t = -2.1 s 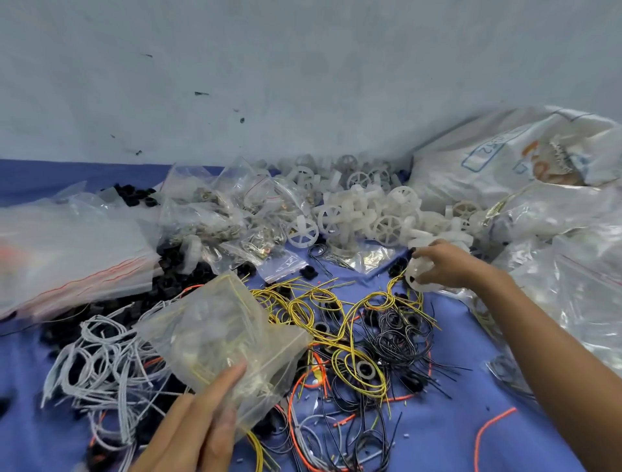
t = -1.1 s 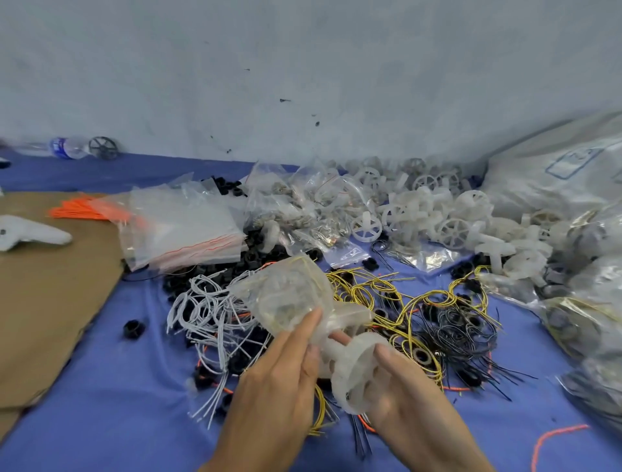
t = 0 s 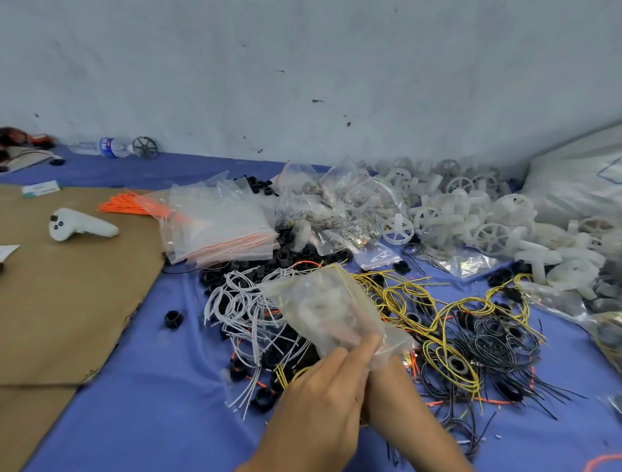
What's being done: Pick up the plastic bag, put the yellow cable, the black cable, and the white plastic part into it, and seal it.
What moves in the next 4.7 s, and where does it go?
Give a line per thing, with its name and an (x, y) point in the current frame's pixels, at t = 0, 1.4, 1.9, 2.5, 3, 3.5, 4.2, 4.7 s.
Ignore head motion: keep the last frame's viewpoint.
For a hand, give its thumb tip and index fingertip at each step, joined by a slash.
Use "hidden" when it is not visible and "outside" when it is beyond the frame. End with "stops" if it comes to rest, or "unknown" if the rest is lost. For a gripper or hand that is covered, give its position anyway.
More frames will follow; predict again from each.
clear zip bag with cables: (332, 316) (340, 331) (346, 295) (348, 327) (348, 338) (345, 346) stops
white plastic wheels: (326, 311) (330, 317) (340, 337) (356, 369) (351, 368) (351, 374) stops
left hand: (369, 371)/(384, 332) (330, 401)/(339, 375) (324, 314)/(320, 308) (289, 246)/(292, 243) (302, 256)/(307, 253) (304, 262)/(309, 257) (306, 267)/(312, 266) (312, 271)/(318, 272)
right hand: (372, 410)/(344, 396) (415, 362)/(426, 345) (400, 289)/(397, 292) (402, 235)/(410, 258) (317, 250)/(316, 229) (312, 266)/(311, 261) (318, 267)/(321, 267) (325, 275)/(329, 277)

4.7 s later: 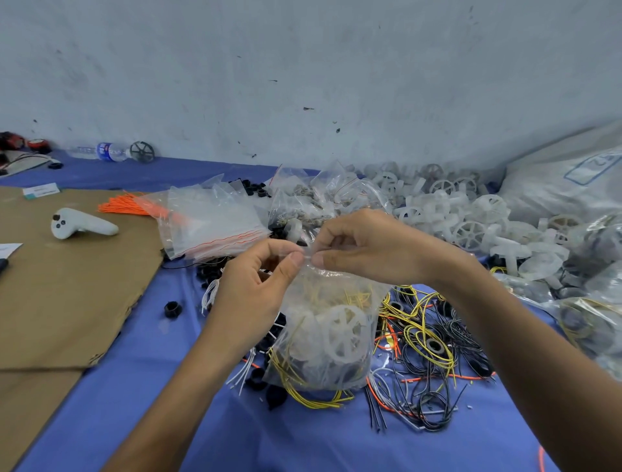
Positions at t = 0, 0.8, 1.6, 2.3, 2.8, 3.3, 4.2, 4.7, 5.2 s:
clear zip bag with cables: (328, 321) (326, 321) (332, 320) (340, 329) (339, 330) (342, 334) hidden hidden (597, 268)
white plastic wheels: (332, 341) (331, 343) (331, 351) (341, 353) (338, 354) (337, 356) hidden hidden hidden
left hand: (300, 254)/(306, 255) (294, 253)/(297, 253) (285, 254)/(284, 247) (377, 264)/(373, 267) (373, 270)/(369, 267) (362, 277)/(356, 280) unknown
right hand: (312, 258)/(315, 260) (324, 262)/(329, 263) (393, 259)/(390, 264) (391, 273)/(384, 271) (380, 268)/(379, 271) (393, 275)/(391, 282) unknown

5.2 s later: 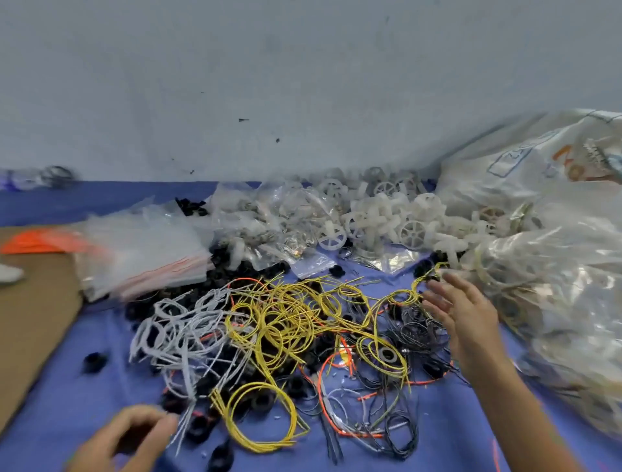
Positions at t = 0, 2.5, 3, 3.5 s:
coiled yellow cable: (382, 357) (382, 357) (390, 337) (397, 319)

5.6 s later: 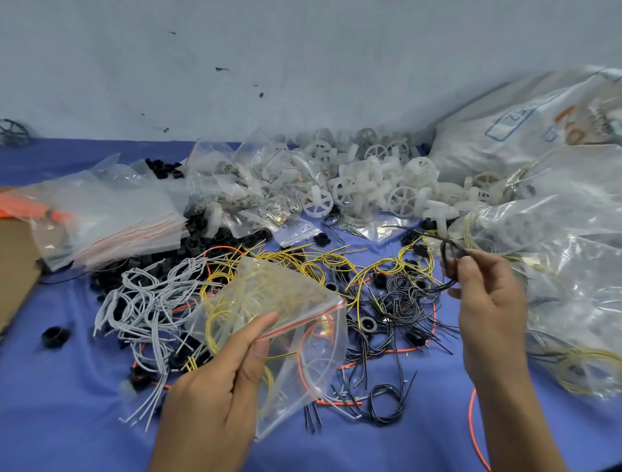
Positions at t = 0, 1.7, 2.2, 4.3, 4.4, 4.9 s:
clear zip bag with red strip: (272, 331) (276, 330) (271, 321) (210, 346) (209, 352) (224, 261)
coiled yellow cable: (233, 316) (227, 298) (229, 309) (210, 306) (208, 309) hidden
coiled black cable: (453, 261) (263, 288) (264, 295) (248, 302) (248, 302) hidden
coiled white cable: hidden (83, 311) (92, 292) hidden hidden hidden
left hand: (263, 349)/(272, 337) (241, 333)/(254, 308) (72, 292)/(80, 301) (235, 396)/(257, 391) (227, 428)/(243, 401) (181, 252)/(213, 203)
right hand: (466, 259)/(461, 252) (257, 404)/(238, 411) (310, 325)/(308, 317) (215, 375)/(205, 347) (214, 371)/(212, 348) (342, 264)/(330, 260)

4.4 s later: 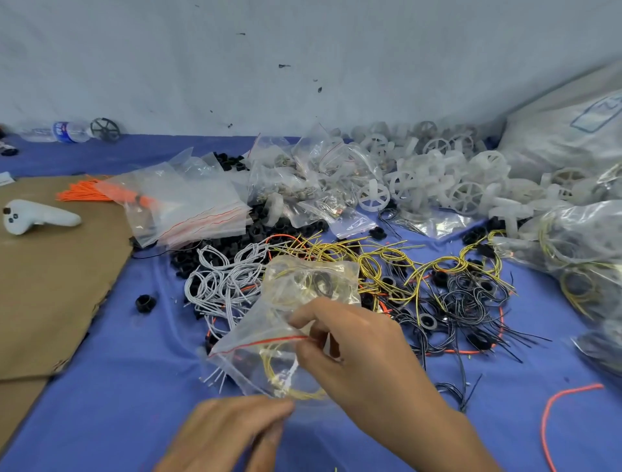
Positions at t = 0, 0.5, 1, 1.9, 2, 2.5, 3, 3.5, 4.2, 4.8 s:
clear zip bag with red strip: (287, 326) (299, 245) (271, 163) (285, 262) (284, 264) (290, 262) hidden hidden hidden (306, 266)
coiled yellow cable: (287, 287) hidden hidden (244, 252) (245, 254) (248, 253) hidden hidden hidden (260, 251)
black plastic ring: hidden hidden hidden (342, 312) (317, 309) hidden hidden hidden hidden hidden
white plastic wheels: hidden hidden hidden hidden hidden hidden (438, 177) hidden hidden (445, 196)
left hand: (298, 399)/(312, 376) (261, 235)/(292, 190) (251, 188)/(237, 109) (272, 302)/(292, 245) (280, 310)/(299, 249) (290, 310)/(300, 241) unknown
right hand: (292, 344)/(289, 324) (421, 253)/(407, 249) (423, 357)/(414, 349) (349, 311)/(345, 309) (327, 308)/(322, 302) (373, 272)/(362, 267) unknown

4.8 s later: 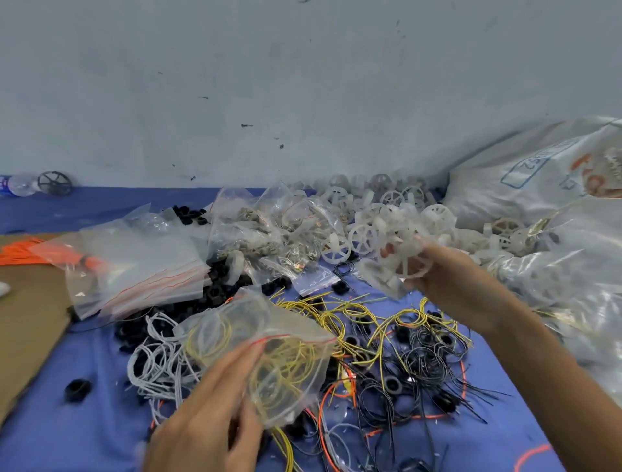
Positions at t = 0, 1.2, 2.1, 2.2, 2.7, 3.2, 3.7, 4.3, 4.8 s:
clear zip bag with red strip: (258, 350) (237, 374) (248, 369) (245, 374) (252, 381) (247, 359) (249, 332) (262, 411) (261, 422)
coiled yellow cable: (207, 338) (187, 360) (195, 362) (188, 367) (187, 369) (189, 367) hidden hidden hidden
white plastic wheels: (397, 261) (312, 402) (241, 358) (223, 363) (229, 366) (228, 349) (252, 400) (274, 462) (265, 471)
left hand: (260, 405)/(286, 340) (279, 461)/(283, 358) outside/(315, 377) outside/(310, 373) outside/(299, 466) (222, 414)/(221, 390) (162, 265)/(163, 253) (201, 335)/(204, 320) (203, 349)/(208, 332)
right hand: (406, 245)/(388, 256) (306, 416)/(290, 382) (342, 450)/(324, 365) unknown

